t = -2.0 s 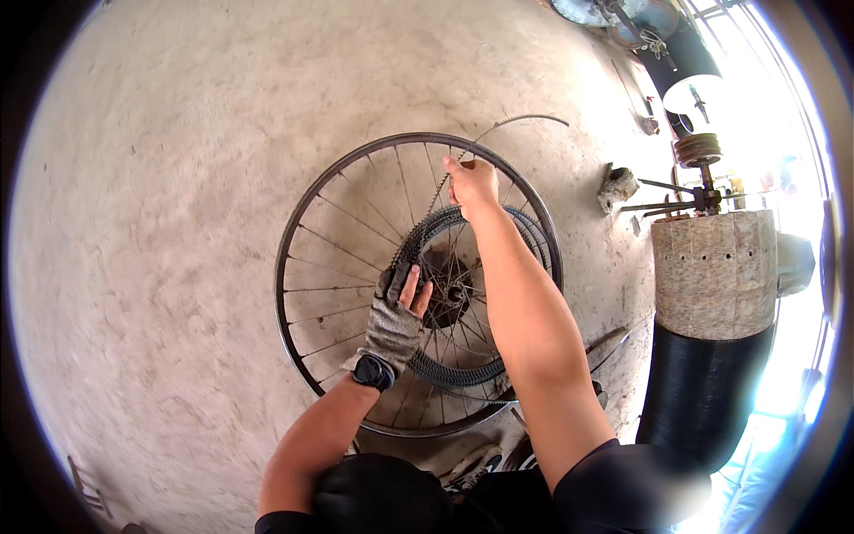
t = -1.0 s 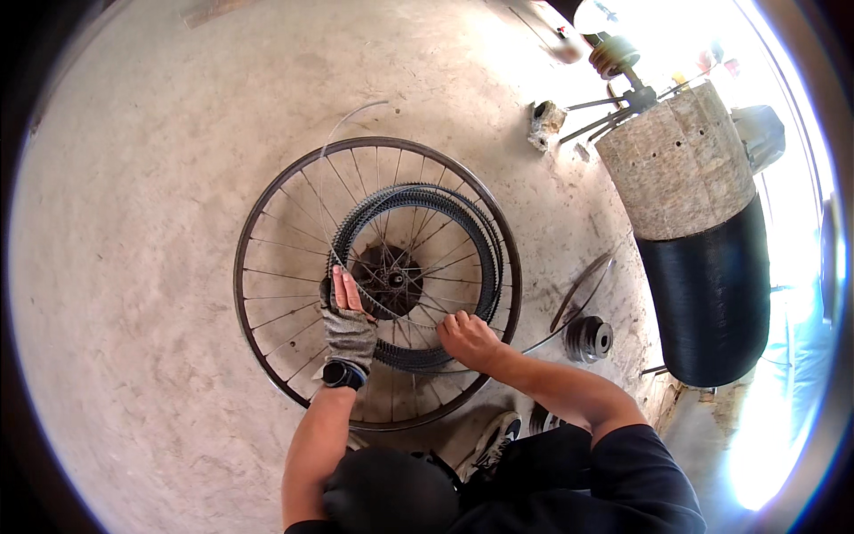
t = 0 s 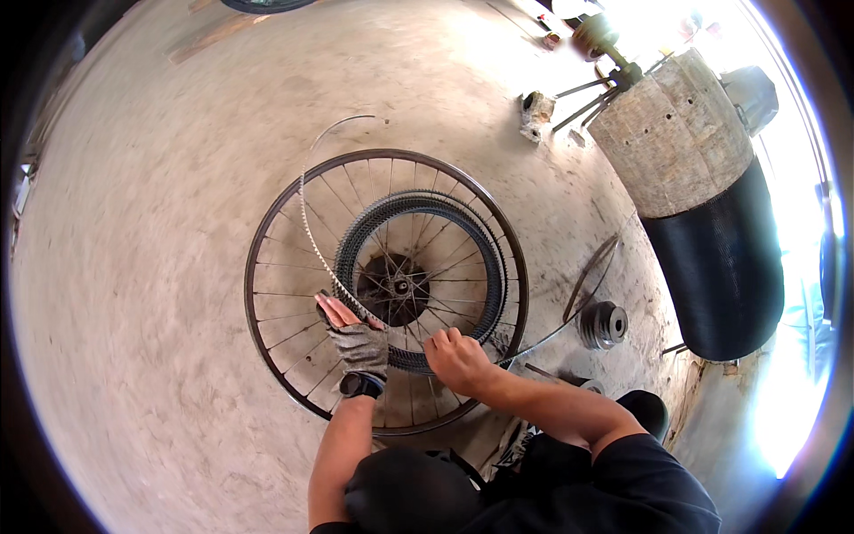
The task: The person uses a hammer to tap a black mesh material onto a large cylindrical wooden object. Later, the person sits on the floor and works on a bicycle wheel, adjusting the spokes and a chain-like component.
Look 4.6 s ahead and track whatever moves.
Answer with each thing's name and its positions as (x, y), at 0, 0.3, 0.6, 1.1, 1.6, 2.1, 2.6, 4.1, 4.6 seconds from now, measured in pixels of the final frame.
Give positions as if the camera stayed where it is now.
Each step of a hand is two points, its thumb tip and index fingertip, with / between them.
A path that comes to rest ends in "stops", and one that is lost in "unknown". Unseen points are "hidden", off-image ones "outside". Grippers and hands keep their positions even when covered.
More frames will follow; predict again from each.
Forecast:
left hand: (367, 316)/(327, 296) (365, 319)/(346, 287) (362, 318)/(344, 286) (362, 318)/(346, 286) (363, 315)/(345, 287) (357, 319)/(336, 292) (358, 319)/(337, 292) (364, 315)/(340, 289) (372, 321)/(348, 289)
right hand: (440, 359)/(438, 350) (418, 364)/(417, 354) (406, 366)/(407, 359) (413, 368)/(411, 358) (410, 354)/(410, 348) stops

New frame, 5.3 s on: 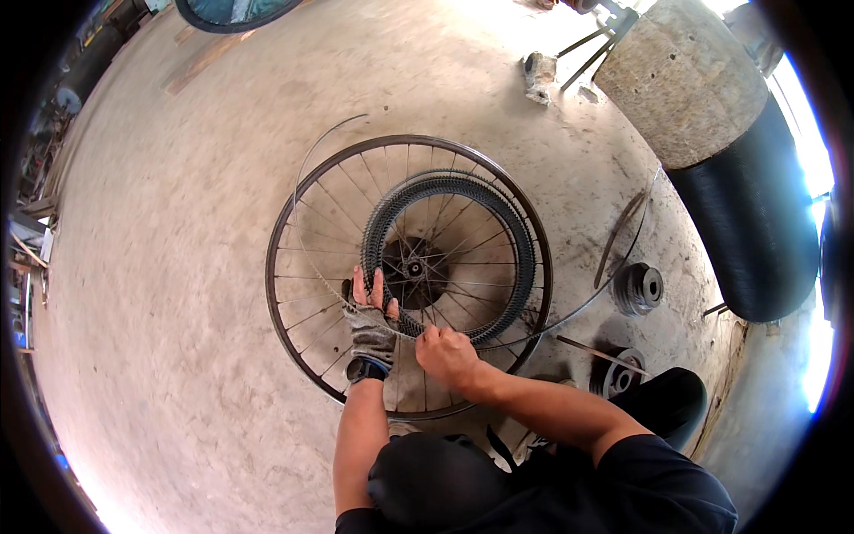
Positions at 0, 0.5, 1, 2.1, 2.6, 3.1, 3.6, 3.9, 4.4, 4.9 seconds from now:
coil of toothed metal strip: (448, 260) (448, 258) (448, 259) (448, 259) (449, 259) (449, 259) (448, 258) (448, 259) (448, 258) (429, 268)
left hand: (392, 301)/(378, 270) (391, 300)/(365, 270) (390, 301)/(377, 271) (395, 303)/(376, 269) (390, 322)/(376, 275) (400, 303)/(371, 272) (392, 303)/(370, 272) (392, 302)/(368, 272) (392, 302)/(355, 275) (367, 317)/(332, 293)
right hand: (428, 347)/(430, 341) (429, 339)/(428, 330) (431, 342)/(435, 335) (438, 338)/(436, 330) (435, 338)/(434, 333) (432, 337)/(432, 329) (432, 342)/(429, 331) (435, 345)/(433, 332) (436, 347)/(432, 329) (410, 356)/(410, 345)

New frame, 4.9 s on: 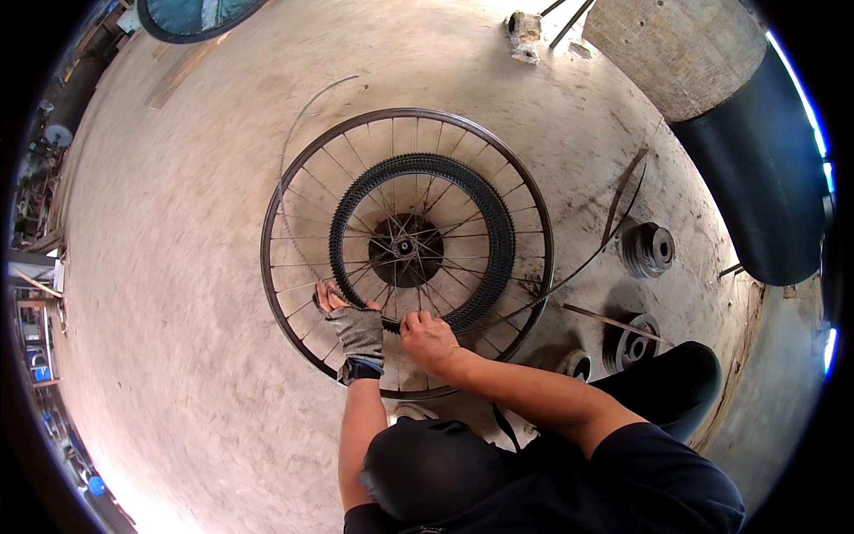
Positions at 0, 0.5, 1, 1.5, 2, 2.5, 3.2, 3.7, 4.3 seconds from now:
left hand: (366, 302)/(327, 283) (368, 296)/(320, 279) (379, 297)/(328, 278) (393, 298)/(335, 279) (388, 298)/(336, 277) (397, 295)/(340, 276) (379, 295)/(344, 265) stops
right hand: (412, 337)/(411, 326) (414, 341)/(412, 324) (401, 269)/(390, 251) (356, 139)/(335, 113) (364, 130)/(346, 112) (376, 127)/(377, 112) (444, 178)/(463, 178) (444, 177)/(463, 180) (452, 162)/(459, 160)

